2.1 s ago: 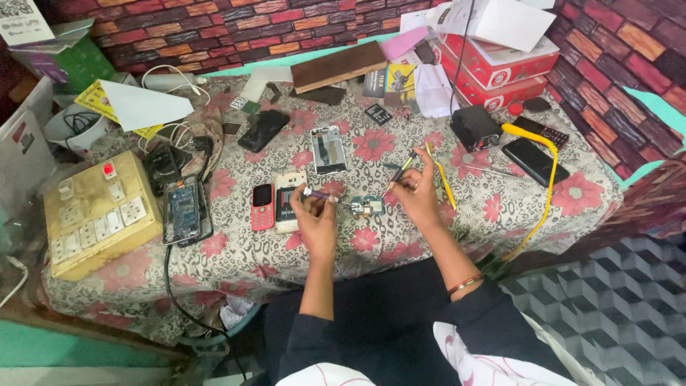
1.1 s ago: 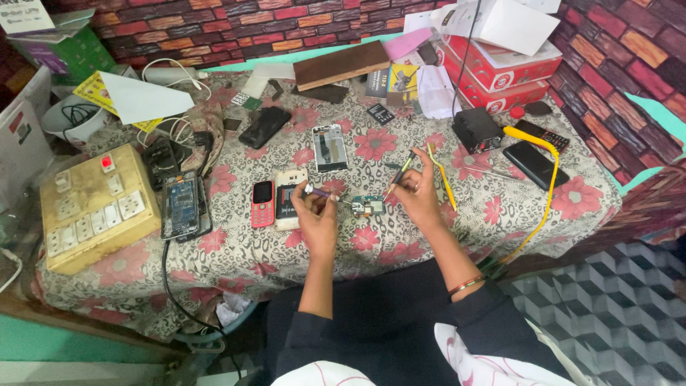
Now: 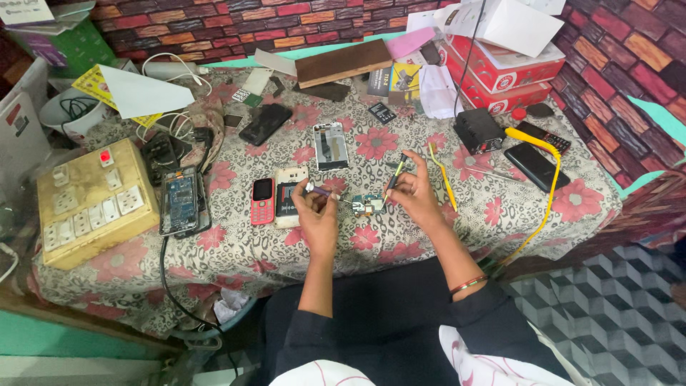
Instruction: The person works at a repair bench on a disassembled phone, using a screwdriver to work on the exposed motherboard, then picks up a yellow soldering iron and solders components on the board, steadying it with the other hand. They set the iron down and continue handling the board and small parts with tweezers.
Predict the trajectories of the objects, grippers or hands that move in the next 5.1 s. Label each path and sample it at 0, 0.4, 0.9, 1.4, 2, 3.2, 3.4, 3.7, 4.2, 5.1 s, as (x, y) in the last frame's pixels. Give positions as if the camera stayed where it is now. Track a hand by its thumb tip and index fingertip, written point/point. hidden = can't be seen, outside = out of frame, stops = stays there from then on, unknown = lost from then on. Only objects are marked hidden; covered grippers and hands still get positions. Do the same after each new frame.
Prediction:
right hand: (390, 192)/(405, 152) (389, 193)/(404, 152) (389, 192)/(404, 152) (386, 195)/(400, 154) (386, 194)/(401, 153) (389, 188)/(410, 150) (386, 184)/(407, 145) (387, 183)/(406, 144) (388, 183)/(408, 145) (376, 186)/(396, 149)

